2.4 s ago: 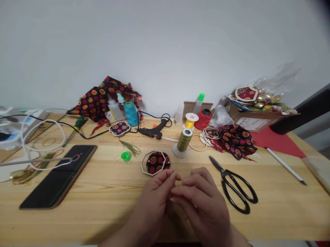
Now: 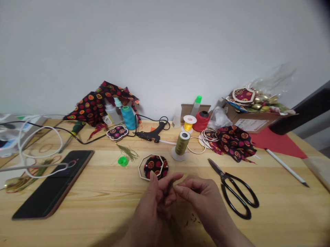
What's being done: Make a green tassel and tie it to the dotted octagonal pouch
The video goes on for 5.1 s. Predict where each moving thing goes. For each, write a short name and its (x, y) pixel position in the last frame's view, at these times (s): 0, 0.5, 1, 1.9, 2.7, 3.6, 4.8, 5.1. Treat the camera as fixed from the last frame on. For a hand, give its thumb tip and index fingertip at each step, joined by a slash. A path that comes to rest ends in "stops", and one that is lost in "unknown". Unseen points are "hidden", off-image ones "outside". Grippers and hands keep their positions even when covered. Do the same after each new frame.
green thread tassel: (173, 199) (170, 196) (171, 194) (176, 192) (177, 200) (178, 216) (178, 187) (181, 191)
left hand: (155, 169)/(181, 175) (160, 174)/(180, 175) (166, 174)/(172, 170) (174, 185)/(171, 167) (175, 196)/(171, 168) (181, 192)/(186, 194) (182, 188)/(184, 193) (181, 194)/(186, 199)
right hand: (175, 187)/(174, 196) (172, 186)/(171, 198) (172, 182)/(175, 197) (183, 180)/(187, 190) (176, 203)/(169, 190) (176, 188)/(178, 197) (173, 197)/(180, 170) (172, 206)/(176, 172)

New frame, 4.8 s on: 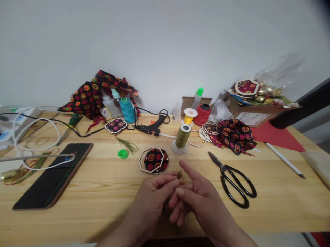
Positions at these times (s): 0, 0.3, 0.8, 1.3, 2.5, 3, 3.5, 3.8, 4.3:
green thread tassel: (178, 178) (181, 182) (183, 186) (167, 197) (171, 183) (171, 183) (170, 197) (172, 199) (171, 203)
left hand: (182, 179)/(185, 184) (182, 185)/(187, 189) (186, 189)/(186, 198) (175, 175)/(175, 180) (176, 174)/(179, 177) (175, 174)/(179, 179) (177, 176)/(178, 178) (179, 178)/(183, 177) (180, 182)/(186, 184)
right hand: (174, 188)/(180, 162) (173, 196)/(176, 165) (171, 201)/(173, 168) (175, 195)/(176, 175) (170, 186)/(172, 196) (169, 186)/(171, 198) (177, 187)/(174, 192) (182, 177)/(180, 177) (181, 171)/(180, 177)

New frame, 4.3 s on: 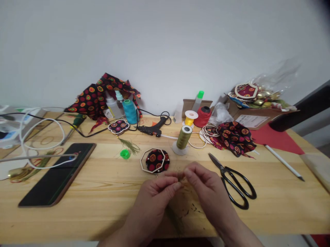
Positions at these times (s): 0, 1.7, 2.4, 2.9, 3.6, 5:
green thread tassel: (173, 202) (178, 183) (178, 185) (177, 186) (173, 185) (175, 190)
black scissors: (231, 178) (231, 178) (231, 178) (231, 179) (230, 179) (198, 212)
left hand: (182, 182)/(187, 184) (129, 165)/(133, 152) (182, 209)/(193, 189) (175, 184)/(176, 202) (174, 183)/(174, 192) (178, 188)/(180, 197)
right hand: (183, 171)/(181, 177) (192, 182)/(189, 190) (190, 188)/(182, 202) (209, 170)/(202, 162) (239, 189)/(232, 176) (189, 235)/(197, 233)

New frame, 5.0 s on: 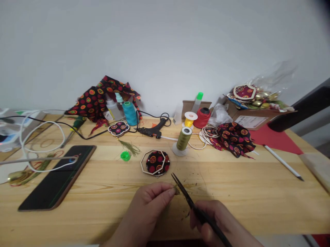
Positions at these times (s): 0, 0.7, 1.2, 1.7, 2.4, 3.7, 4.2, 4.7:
green thread tassel: (176, 191) (160, 201) (160, 202) (161, 203) (160, 204) (165, 199) (166, 196) (169, 196)
black scissors: (199, 213) (197, 231) (237, 186) (232, 176) (237, 180) stops
left hand: (178, 189)/(181, 198) (166, 175)/(164, 182) (161, 174)/(160, 179) (164, 174)/(163, 180) (164, 174)/(164, 180) (169, 173)/(169, 178) (172, 176)/(173, 188) (173, 175)/(173, 189)
right hand: (190, 236)/(198, 234) (186, 240)/(201, 241) (237, 189)/(236, 190) (231, 182)/(224, 174) (189, 192)/(191, 202) (173, 199)/(168, 205) (170, 186)/(169, 191) (174, 181)/(174, 189)

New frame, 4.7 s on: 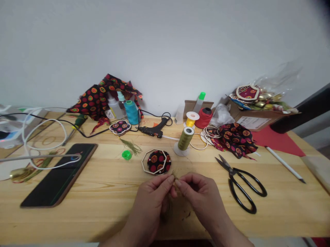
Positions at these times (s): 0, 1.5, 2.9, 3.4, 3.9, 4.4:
green thread tassel: (170, 196) (173, 199) (179, 191) (177, 191) (177, 195) (179, 191)
left hand: (175, 175)/(175, 189) (180, 183)/(178, 204) (180, 189)/(187, 187) (177, 181)/(185, 204) (181, 184)/(177, 209) (181, 188)/(175, 212)
right hand: (176, 181)/(176, 189) (175, 188)/(174, 183) (182, 177)/(185, 186) (179, 178)/(183, 186) (179, 180)/(181, 188) (178, 184)/(184, 191)

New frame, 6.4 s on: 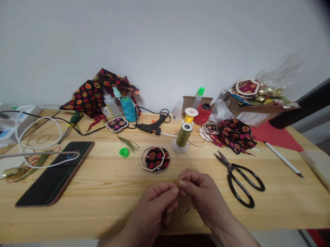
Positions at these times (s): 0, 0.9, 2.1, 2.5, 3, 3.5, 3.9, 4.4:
green thread tassel: (177, 187) (176, 197) (175, 189) (175, 193) (173, 195) (175, 194) stops
left hand: (180, 188)/(183, 201) (178, 184)/(185, 181) (174, 180)/(170, 162) (177, 183)/(171, 166) (176, 180)/(170, 166) (175, 178)/(169, 167) (172, 174)/(166, 165) (167, 171)/(164, 165)
right hand: (177, 182)/(182, 192) (183, 174)/(189, 183) (179, 178)/(181, 188) (178, 179)/(182, 192) (179, 179)/(182, 188) (180, 177)/(186, 187) (188, 179)/(192, 186) (189, 175)/(192, 181)

